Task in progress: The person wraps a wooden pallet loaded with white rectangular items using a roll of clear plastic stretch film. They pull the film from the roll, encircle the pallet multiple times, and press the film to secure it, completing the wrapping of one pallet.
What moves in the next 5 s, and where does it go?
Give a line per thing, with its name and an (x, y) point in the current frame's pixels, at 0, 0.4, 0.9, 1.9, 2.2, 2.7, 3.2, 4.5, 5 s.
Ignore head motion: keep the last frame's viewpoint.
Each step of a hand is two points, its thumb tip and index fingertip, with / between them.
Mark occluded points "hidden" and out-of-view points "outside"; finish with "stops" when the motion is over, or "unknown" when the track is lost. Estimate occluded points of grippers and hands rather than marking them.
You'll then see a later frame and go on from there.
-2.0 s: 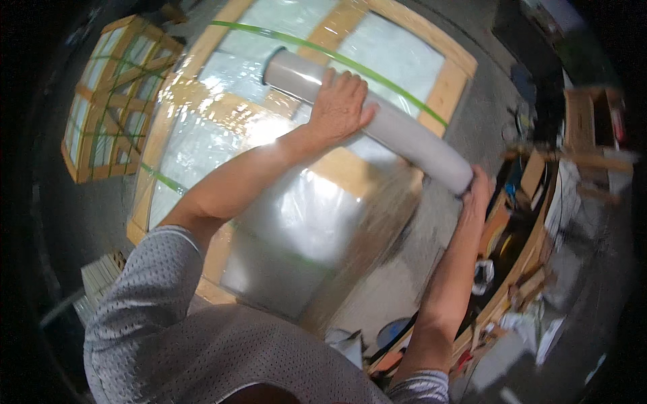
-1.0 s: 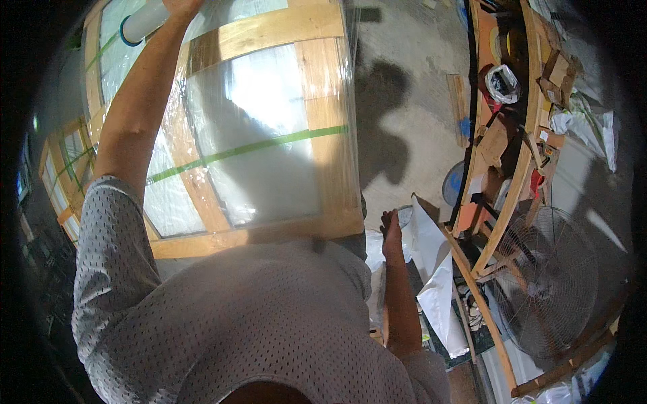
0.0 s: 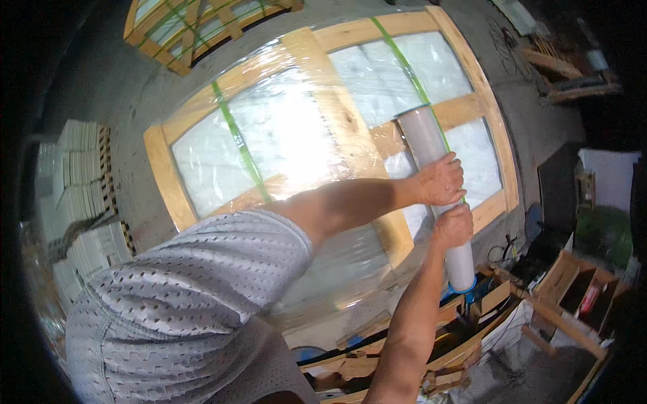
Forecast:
clear stretch film roll with blue end caps: (443, 196) (453, 196) (457, 178) (459, 184) (466, 177) (446, 171) (447, 184) (455, 189) (464, 178)
left hand: (456, 194)/(452, 182) (310, 196)/(303, 164) (225, 234)/(205, 223) (196, 167)/(216, 161) (241, 235)/(243, 230) (269, 311)/(286, 309) (363, 266)/(365, 263) (464, 168)/(446, 153) (467, 168)/(458, 153)
right hand: (465, 205)/(461, 211) (466, 204)/(468, 209) (468, 190)/(471, 192) (459, 186)/(466, 182) (471, 179)/(479, 174) (458, 170)/(463, 176) (455, 171)/(454, 180) (491, 189)/(488, 196) (491, 209)/(484, 214)

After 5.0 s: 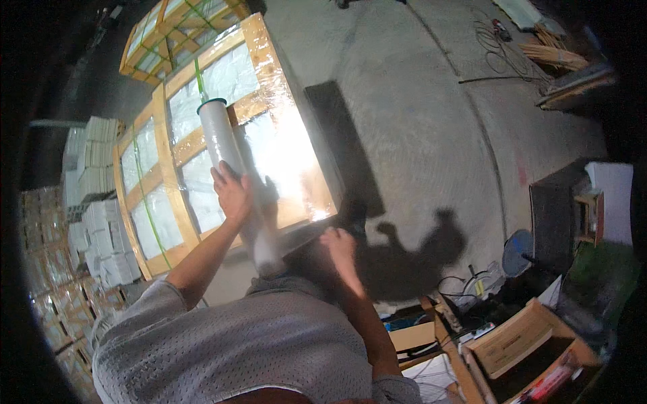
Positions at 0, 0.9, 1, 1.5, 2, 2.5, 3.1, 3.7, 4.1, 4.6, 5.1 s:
clear stretch film roll with blue end caps: (237, 188) (238, 177) (234, 169) (260, 174) (266, 171) (283, 169) (387, 138) (421, 122) (423, 130) (418, 124) (418, 123)
left hand: (245, 177)/(220, 164) (242, 175)/(218, 181) (250, 170)/(223, 176) (291, 140)/(260, 157) (286, 261)/(288, 276) (312, 282)/(319, 274) (408, 222)/(414, 214) (430, 192)/(437, 184) (426, 190)/(433, 186) (421, 189)/(429, 185) (426, 193)/(434, 189)
right hand: (330, 228)/(326, 234) (328, 172)/(334, 181) (331, 168)/(338, 175) (238, 77)/(245, 70) (234, 90)/(240, 94) (247, 82)/(252, 90) (349, 63)/(347, 65) (398, 64)/(390, 64) (399, 68)/(389, 78) (394, 149)/(384, 148) (366, 130)/(362, 129)

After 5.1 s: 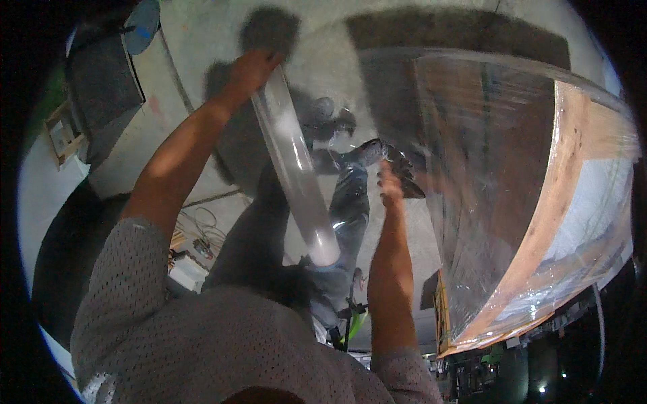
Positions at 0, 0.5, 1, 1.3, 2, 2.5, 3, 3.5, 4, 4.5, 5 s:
clear stretch film roll with blue end caps: (295, 167) (291, 171) (286, 171) (293, 169) (261, 184) (279, 175) (287, 176) (281, 188) (267, 204) (208, 160) (206, 156)
left hand: (280, 55)/(268, 64) (280, 59)/(265, 64) (274, 62)/(259, 69) (281, 64)/(268, 71) (220, 101)/(214, 103) (227, 88)/(225, 87) (222, 84)/(213, 86) (205, 115)/(200, 114) (178, 150)/(179, 147) (188, 170)/(174, 168) (179, 161)/(170, 163)
right hand: (378, 160)/(381, 156) (366, 253)/(388, 239) (358, 190)/(363, 189) (326, 251)/(342, 226) (302, 152)/(311, 150) (390, 282)/(395, 259) (474, 146)/(477, 120) (467, 246)/(468, 230) (453, 219)/(456, 202) (476, 140)/(491, 107) (463, 160)/(464, 140)

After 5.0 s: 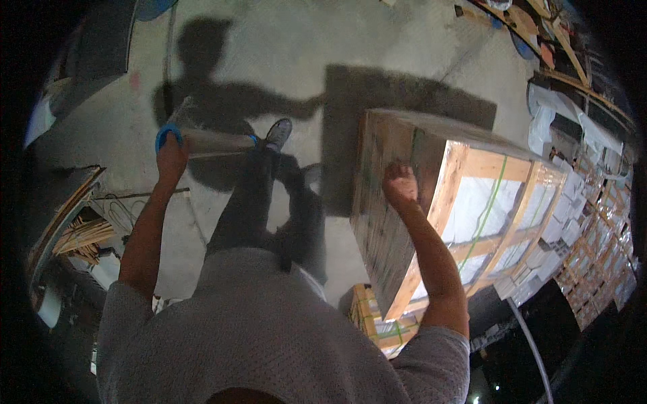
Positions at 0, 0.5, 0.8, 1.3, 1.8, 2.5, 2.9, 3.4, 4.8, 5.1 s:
clear stretch film roll with blue end caps: (212, 141) (218, 118) (228, 100) (288, 57) (393, 8) (466, 70) (463, 121) (366, 201) (340, 331) (335, 341)
left hand: (188, 138)/(176, 137) (192, 111)/(180, 109) (204, 93)/(193, 87) (261, 38)/(249, 26) outside (460, 72)/(464, 63) (453, 117)/(463, 109) (468, 229)/(468, 200) (405, 323)/(404, 307) (392, 331)/(403, 321)
right hand: (390, 180)/(393, 168) (376, 265)/(380, 262) (398, 184)/(406, 175) (481, 141)/(478, 143) (491, 140)/(492, 142) (345, 122)/(337, 122) (309, 142)/(304, 138) (277, 240)/(272, 232) (351, 371)/(350, 366) (355, 380)/(355, 374)

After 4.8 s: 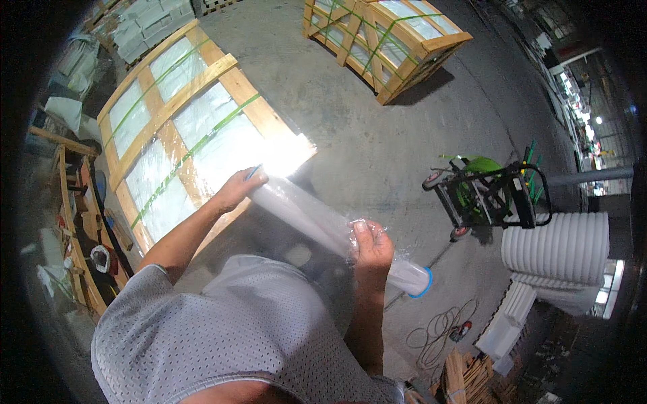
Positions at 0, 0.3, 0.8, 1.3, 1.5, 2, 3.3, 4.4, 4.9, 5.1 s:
clear stretch film roll with blue end caps: (339, 232) (378, 204) (383, 121) (391, 42) (395, 47) (420, 9) outside outside outside outside
left hand: (265, 178)/(266, 175) (300, 161)/(288, 146) (413, 121)/(404, 120) (429, 46)/(422, 50) (430, 24)/(428, 29) outside outside/(430, 1) (421, 3)/(415, 11) stops
right hand: (359, 225)/(353, 228) (405, 170)/(396, 171) (408, 113)/(408, 115) (453, 60)/(448, 61) (443, 63)/(437, 69) (448, 35)/(440, 34) (439, 6)/(441, 10) outside outside (496, 4)/(488, 2)

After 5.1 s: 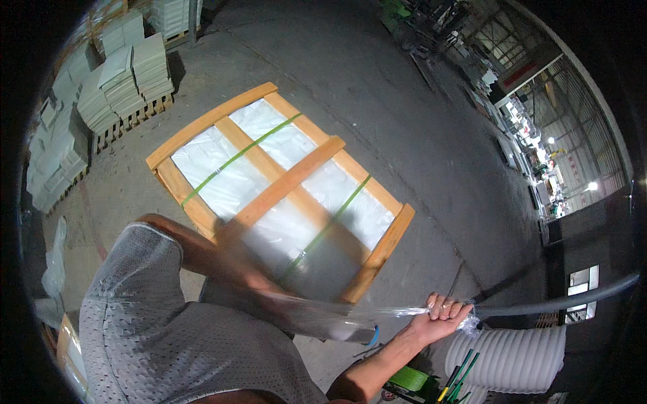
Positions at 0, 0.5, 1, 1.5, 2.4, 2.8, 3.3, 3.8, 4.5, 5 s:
clear stretch film roll with blue end caps: (288, 313) (303, 338) (334, 383) (320, 360) (326, 341) (324, 335) (321, 332) (319, 333) (314, 335) (311, 337)
left hand: (291, 324)/(289, 318) (289, 306)/(297, 316) (272, 361)/(275, 356) (304, 356)/(306, 348) (314, 349)/(314, 342) (316, 340)/(313, 334) (311, 337)/(311, 331) (309, 330)/(306, 333) (298, 346)/(290, 344) (305, 342)/(296, 341)
right hand: (474, 309)/(452, 321) (472, 392)/(458, 397) outside (400, 368)/(396, 370) (351, 310)/(349, 311) (339, 286)/(338, 287) (330, 276)/(327, 276) (327, 273)/(325, 272) (329, 278)/(330, 278) (324, 293)/(323, 293)

